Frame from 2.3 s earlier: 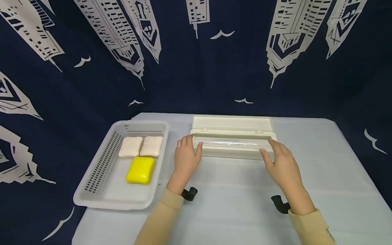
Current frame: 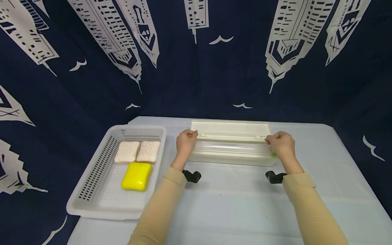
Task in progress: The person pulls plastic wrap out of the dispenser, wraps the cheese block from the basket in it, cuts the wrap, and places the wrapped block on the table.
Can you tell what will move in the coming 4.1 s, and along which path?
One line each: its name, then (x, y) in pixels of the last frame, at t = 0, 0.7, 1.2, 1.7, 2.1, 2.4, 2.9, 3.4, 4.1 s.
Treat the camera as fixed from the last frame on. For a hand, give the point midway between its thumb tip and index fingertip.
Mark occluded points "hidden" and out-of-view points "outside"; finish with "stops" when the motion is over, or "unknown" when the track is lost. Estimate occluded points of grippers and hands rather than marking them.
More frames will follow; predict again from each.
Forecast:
clear plastic wrap sheet: (232, 143) (234, 131) (236, 118) (237, 112) (237, 126) (235, 151) (235, 192) (234, 201) (232, 197)
left hand: (201, 133) (198, 112) (196, 93) (192, 84) (184, 109) (176, 141) (182, 210) (190, 238) (192, 231)
right hand: (273, 139) (283, 118) (293, 98) (304, 86) (309, 120) (307, 162) (292, 229) (286, 244) (277, 238)

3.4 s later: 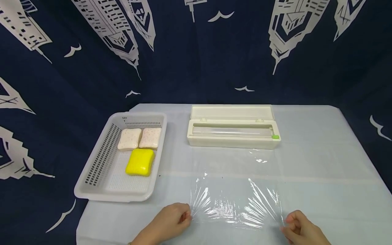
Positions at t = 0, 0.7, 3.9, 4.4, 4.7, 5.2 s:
yellow cheese block: (140, 162) (140, 162) (138, 160) (130, 151) (135, 139) (216, 170)
left hand: (192, 220) (195, 213) (143, 164) (130, 155) (135, 146) (213, 169)
right hand: (287, 225) (278, 220) unknown

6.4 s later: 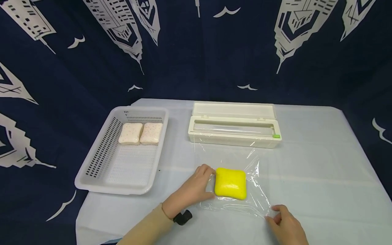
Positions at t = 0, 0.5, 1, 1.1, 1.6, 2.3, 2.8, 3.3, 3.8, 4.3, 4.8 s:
yellow cheese block: (230, 184) (230, 184) (230, 184) (230, 184) (230, 184) (230, 184) (230, 184) (231, 183) (233, 166) (232, 155) (232, 152)
clear plastic wrap sheet: (232, 176) (232, 176) (232, 175) (232, 173) (232, 172) (232, 172) (232, 171) (231, 170) (233, 157) (232, 152) (232, 150)
left hand: (219, 186) (201, 205) (200, 201) (201, 200) (200, 186) (199, 184) (216, 192) (221, 193) (224, 169) (225, 149) (223, 144)
right hand: (275, 214) (268, 222) (272, 215) (274, 213) (275, 199) (271, 196) (258, 202) (249, 198) (252, 170) (250, 153) (253, 148)

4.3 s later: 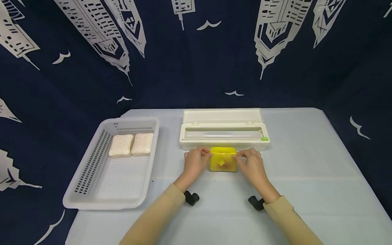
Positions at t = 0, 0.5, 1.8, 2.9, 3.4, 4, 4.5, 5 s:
green slide cutter: (265, 139) (265, 139) (266, 139) (192, 139) (182, 138) stops
left hand: (215, 153) (214, 148) (268, 140) (195, 138) (187, 138) (197, 144) (198, 153) (199, 162)
right hand: (240, 156) (242, 151) (263, 139) (257, 138) (258, 137) (262, 143) (260, 153) (258, 144)

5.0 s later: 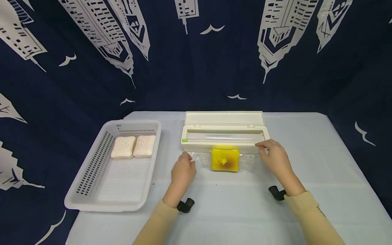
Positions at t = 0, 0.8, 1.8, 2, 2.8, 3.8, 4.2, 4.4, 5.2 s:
yellow cheese block: (225, 159) (219, 163) (223, 184) (222, 186) (223, 186) (222, 190) (221, 188) stops
clear plastic wrap sheet: (225, 159) (219, 163) (223, 184) (222, 186) (223, 188) (222, 194) (222, 192) (222, 191) (222, 188)
left hand: (201, 164) (219, 168) (217, 178) (215, 172) (225, 166) (223, 177) (222, 181) (219, 188) (224, 203)
right hand: (260, 148) (231, 156) (237, 182) (237, 174) (229, 169) (228, 180) (230, 182) (234, 184) (233, 203)

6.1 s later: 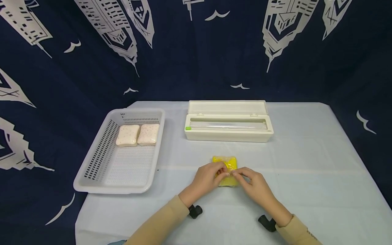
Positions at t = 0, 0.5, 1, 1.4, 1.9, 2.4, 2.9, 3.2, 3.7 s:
yellow cheese block: (225, 171) (227, 168) (226, 167) (225, 167) (226, 168) (228, 170) (227, 170) (227, 169) (230, 162)
clear plastic wrap sheet: (225, 171) (227, 168) (226, 167) (225, 167) (226, 168) (228, 170) (227, 170) (227, 169) (230, 162)
left hand: (231, 175) (228, 166) (228, 164) (228, 163) (229, 168) (228, 162) (232, 152) (232, 152) (224, 158)
right hand: (237, 174) (243, 176) (241, 176) (240, 175) (244, 170) (241, 168) (243, 185) (241, 178) (245, 167)

